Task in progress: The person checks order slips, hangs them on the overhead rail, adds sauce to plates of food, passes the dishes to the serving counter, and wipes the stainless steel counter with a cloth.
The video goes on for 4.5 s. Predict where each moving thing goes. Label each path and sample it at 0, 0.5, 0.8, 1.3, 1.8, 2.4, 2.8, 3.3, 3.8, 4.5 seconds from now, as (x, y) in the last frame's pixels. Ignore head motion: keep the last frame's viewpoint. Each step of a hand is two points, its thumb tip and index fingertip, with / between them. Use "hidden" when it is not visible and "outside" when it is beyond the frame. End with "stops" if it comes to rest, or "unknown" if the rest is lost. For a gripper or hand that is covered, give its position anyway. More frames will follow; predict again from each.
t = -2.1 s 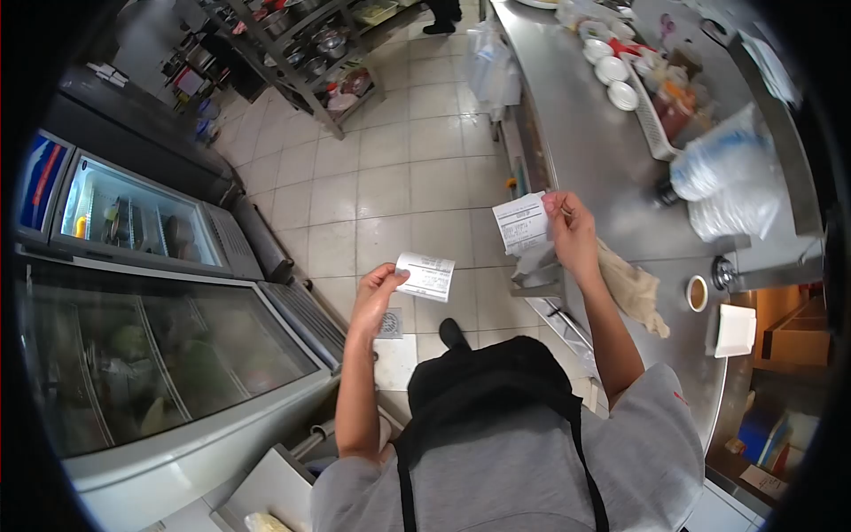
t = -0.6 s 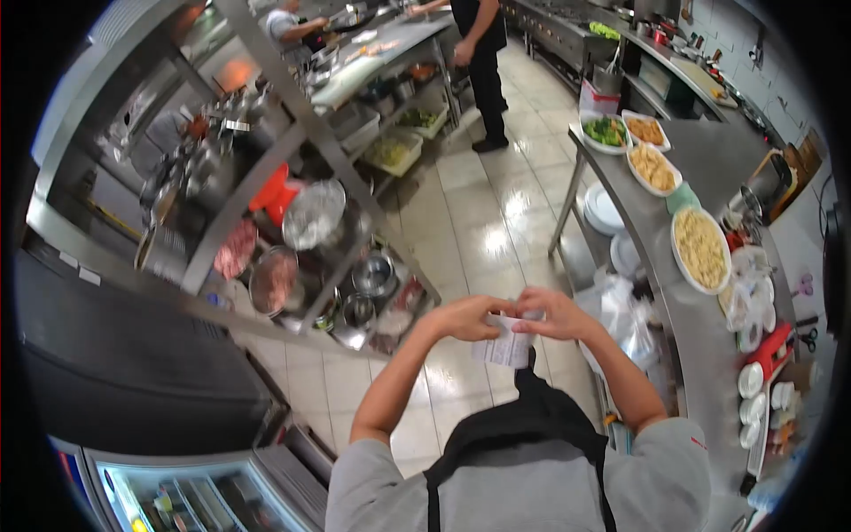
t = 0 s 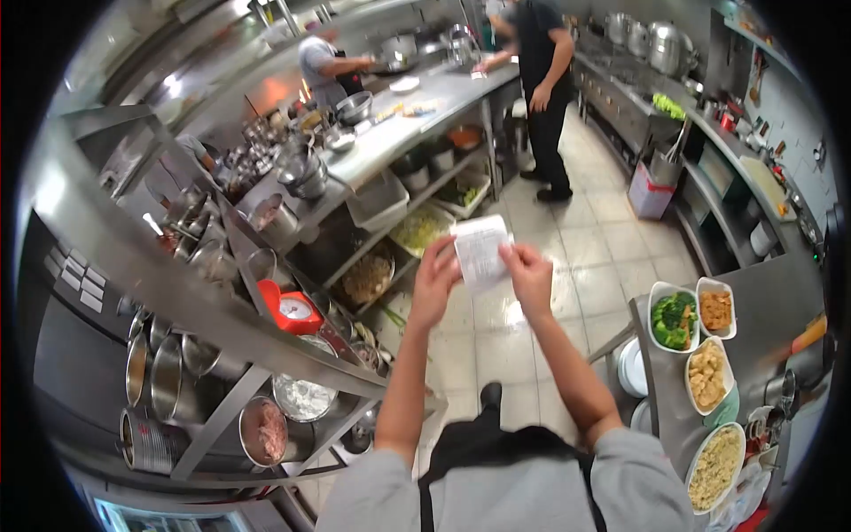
white printed order slip: hidden (434, 119) (372, 48) outside outside outside outside (697, 18) hidden hidden
white printed order slip: hidden (501, 172) (511, 182) (497, 146) (464, 122) (395, 3) (513, 7) (643, 80) (744, 176) (734, 154)
left hand: (456, 263)/(452, 239) (426, 130)/(426, 112) (367, 60)/(364, 45) outside outside outside outside (688, 13)/(691, 3) unknown
right hand: (503, 254)/(504, 260) (505, 170)/(507, 171) (511, 177)/(513, 178) (499, 144)/(503, 147) (467, 121)/(469, 120) (405, 10)/outside (517, 16)/(521, 3) (637, 90)/(648, 83) (723, 164)/(742, 174) (716, 148)/(729, 142)

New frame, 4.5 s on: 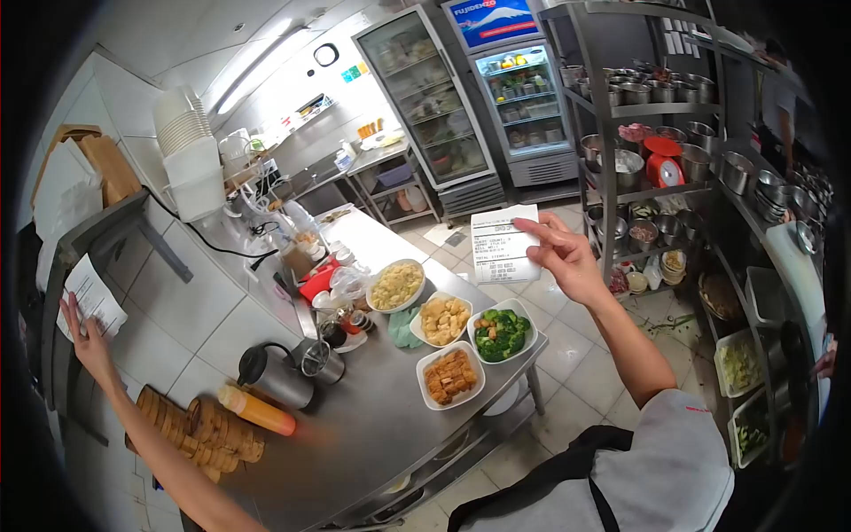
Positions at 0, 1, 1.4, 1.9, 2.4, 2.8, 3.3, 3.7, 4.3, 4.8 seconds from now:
white printed order slip: (92, 301) (82, 320) (81, 305) hidden hidden hidden hidden hidden hidden hidden
white printed order slip: (505, 243) (548, 217) (602, 198) (626, 189) (641, 169) (630, 145) (539, 194) (497, 184) (388, 163) (314, 166)
left hand: (85, 317)/(70, 294) (78, 328)/(67, 312) (72, 314)/(67, 318) (64, 321)/(69, 332) (412, 341)/(391, 335) (627, 260)/(630, 255) (525, 197)/(531, 195) (488, 184)/(488, 183) (400, 197)/(394, 199) (356, 208)/(352, 211)
right hand: (533, 252)/(517, 224) (567, 231)/(561, 197) (613, 221)/(617, 177) (634, 209)/(640, 173) (644, 174)/(649, 151) (635, 145)/(634, 131) (544, 186)/(536, 179) (507, 185)/(500, 184) (396, 162)/(390, 161) (321, 167)/(316, 165)

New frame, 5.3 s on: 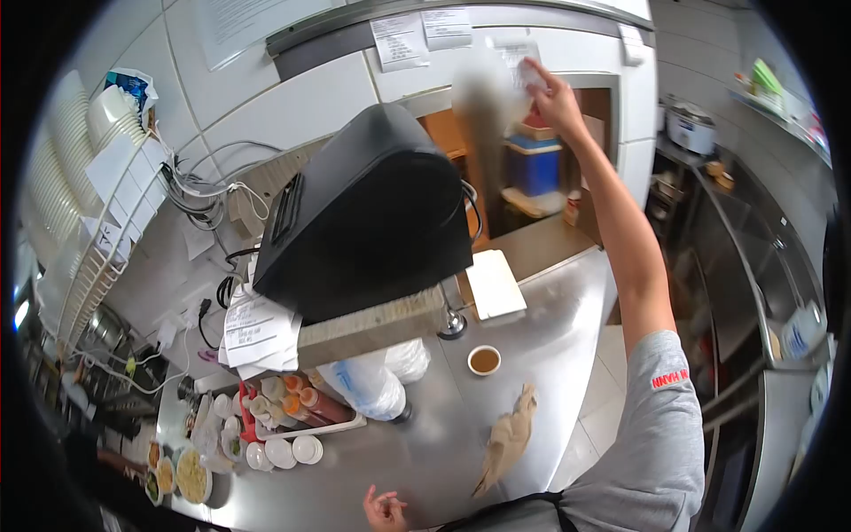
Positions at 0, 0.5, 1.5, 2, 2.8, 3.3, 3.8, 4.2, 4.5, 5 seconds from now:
beige wiping cloth: (508, 442) (508, 442) (355, 509) outside (236, 497) (233, 497) (216, 509) (234, 501) (253, 496) (228, 493)
white bowl of broccoli: (156, 487) (156, 487) (156, 487) (156, 487) (158, 487) (150, 506) outside (278, 529) (283, 529) (275, 516)
left hand: (392, 500)/(380, 489) (445, 524)/(430, 518) outside outside (159, 501)/(165, 501) (157, 522)/(157, 519) outside outside/(266, 523) (262, 530)/(270, 518) (253, 519)/(261, 509)
right hand: (533, 90)/(524, 65) (513, 40)/(508, 33) (352, 525)/(338, 506) outside (241, 502)/(241, 486) (245, 501)/(241, 489) (229, 503)/(229, 505) (255, 504)/(252, 495) (274, 500)/(276, 491) (277, 499)/(269, 497)

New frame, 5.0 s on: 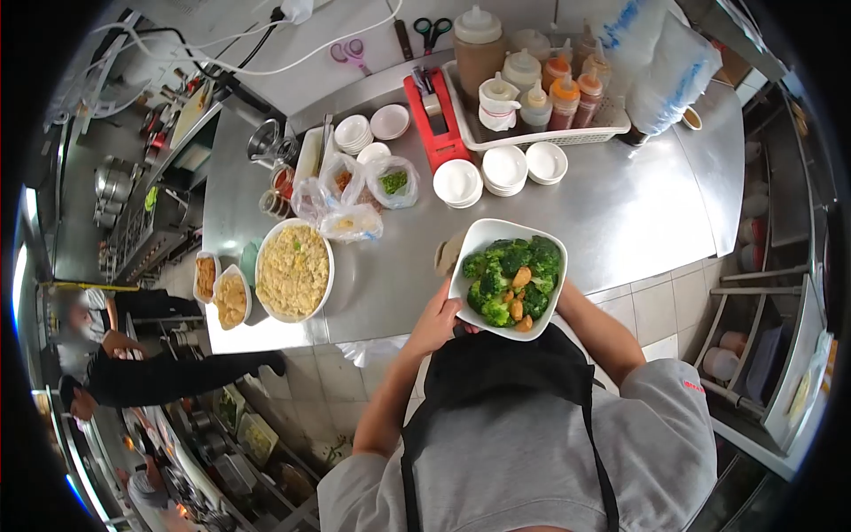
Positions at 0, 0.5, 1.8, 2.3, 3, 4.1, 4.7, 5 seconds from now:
beige wiping cloth: (451, 253) (615, 238) stops
white bowl of broccoli: (509, 279) (466, 281) (446, 268) (450, 266) (450, 267) (460, 275) (476, 265) (484, 272)
squeeze bottle wrapped in white paper: (499, 104) (499, 104) (504, 194) (476, 84) (492, 103) stops
small squeeze bottle of yellowish sauce: (536, 108) (536, 108) (536, 108) (532, 110) (527, 112) (564, 229) (564, 92) (530, 105)
left hand: (458, 302)/(467, 278) (432, 318)/(436, 295) (422, 292)/(419, 273) (429, 297)/(419, 274) (431, 303)/(429, 287) (429, 312)/(421, 278) (445, 311)/(443, 280) (450, 317)/(449, 288)
right hand: (519, 245)/(498, 247) (599, 199)/(614, 179) (474, 235)/(456, 235) (456, 104)/(487, 69) (516, 121)/(539, 92) (532, 268)/(496, 254) (543, 118)/(567, 78) (518, 122)/(539, 91)

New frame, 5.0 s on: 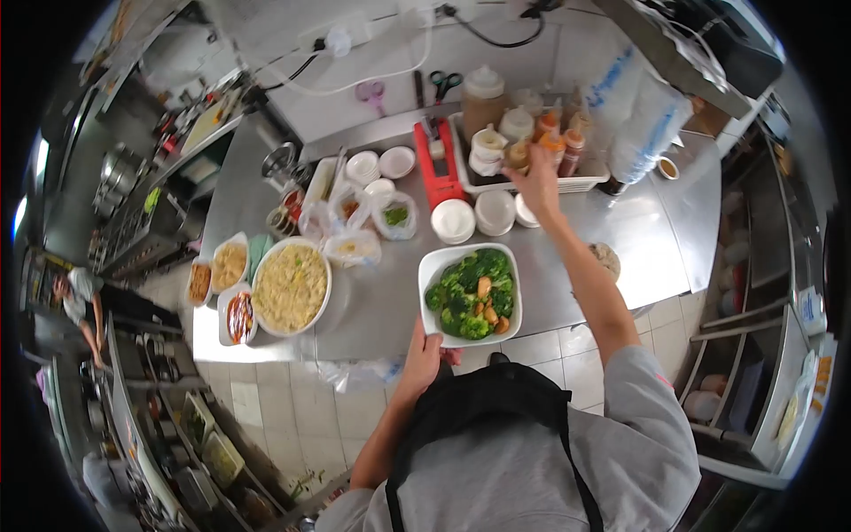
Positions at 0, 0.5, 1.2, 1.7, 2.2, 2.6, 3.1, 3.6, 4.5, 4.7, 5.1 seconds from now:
beige wiping cloth: (604, 262) (647, 286) (695, 263) (674, 254) (493, 289) (436, 306) hidden hidden (621, 254) stops
white bowl of broccoli: (469, 294) (554, 277) (704, 223) (701, 209) (701, 209) (701, 209) (701, 209) (701, 209) (701, 209) (701, 209) (667, 199)
large round bowl of fried rice: (291, 286) (291, 286) (291, 286) (291, 286) (291, 286) (307, 306) (449, 323) (534, 315) (551, 302) (587, 286) (637, 252)
left hand: (436, 335)/(437, 310) (505, 298)/(514, 285) (684, 230)/(684, 224) (664, 246)/(665, 242) (298, 330)/(293, 332) (315, 349)/(306, 340) (414, 382)/(401, 347) (488, 366)/(473, 327) (499, 348)/(488, 302) (530, 324)/(523, 288) (617, 269)/(606, 251)
right hand: (508, 169)/(527, 143) (614, 278)/(622, 261) (667, 281)/(667, 263) (652, 267)/(649, 252) (495, 293)/(493, 287) (456, 297)/(449, 285) (474, 242)/(448, 239) (547, 313)/(530, 310) (673, 260)/(676, 258) (679, 248)/(675, 255) (677, 216)/(667, 221)

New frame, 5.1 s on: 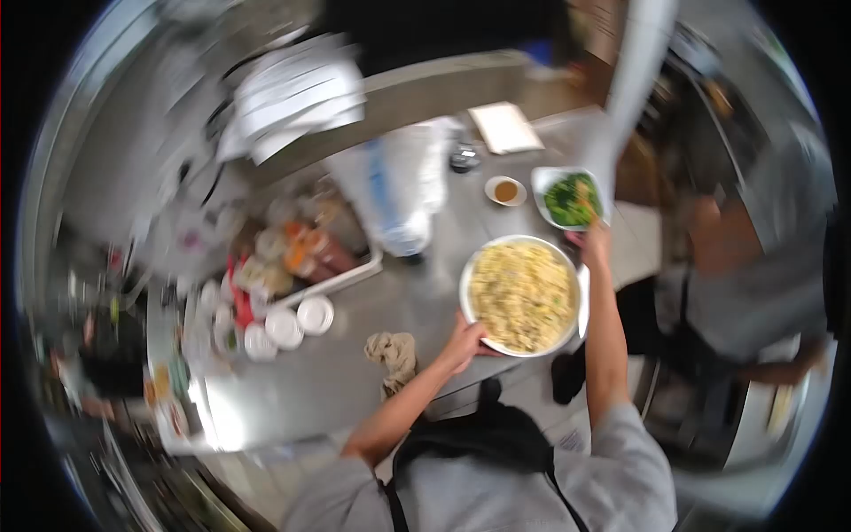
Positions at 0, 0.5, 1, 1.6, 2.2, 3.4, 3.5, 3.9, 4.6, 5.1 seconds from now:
beige wiping cloth: (394, 359) (394, 359) (341, 387) (285, 389) (292, 388) (287, 381) (288, 380) (348, 366) (355, 391) (339, 402)
white bowl of broccoli: (569, 199) (627, 148) stops
large round bowl of fried rice: (520, 295) (603, 229) stops
white dish of food in red sauce: (189, 415) (189, 415) (189, 415) (199, 409) (226, 415) (245, 399) stops
white dish of brown fried pieces: (166, 384) (166, 384) (166, 384) (166, 384) (166, 384) (166, 401) (166, 410) (191, 435) (366, 404) (364, 402)
left hand: (485, 328)/(478, 300) (541, 299)/(526, 271) (214, 433)/(217, 429) (194, 430)/(197, 424) (225, 441)/(228, 434) (175, 414)/(179, 412) (176, 427)/(179, 423) (201, 459)/(205, 454) (338, 416)/(346, 402) (336, 404)/(347, 390)
right hand: (596, 212)/(586, 218) (633, 203)/(640, 186) (380, 359)/(380, 326) (346, 380)/(347, 353) (350, 378)/(350, 353) (350, 376)/(352, 357) (353, 376)/(353, 357) (419, 356)/(414, 341) (357, 341)/(362, 335) (342, 364)/(341, 353)

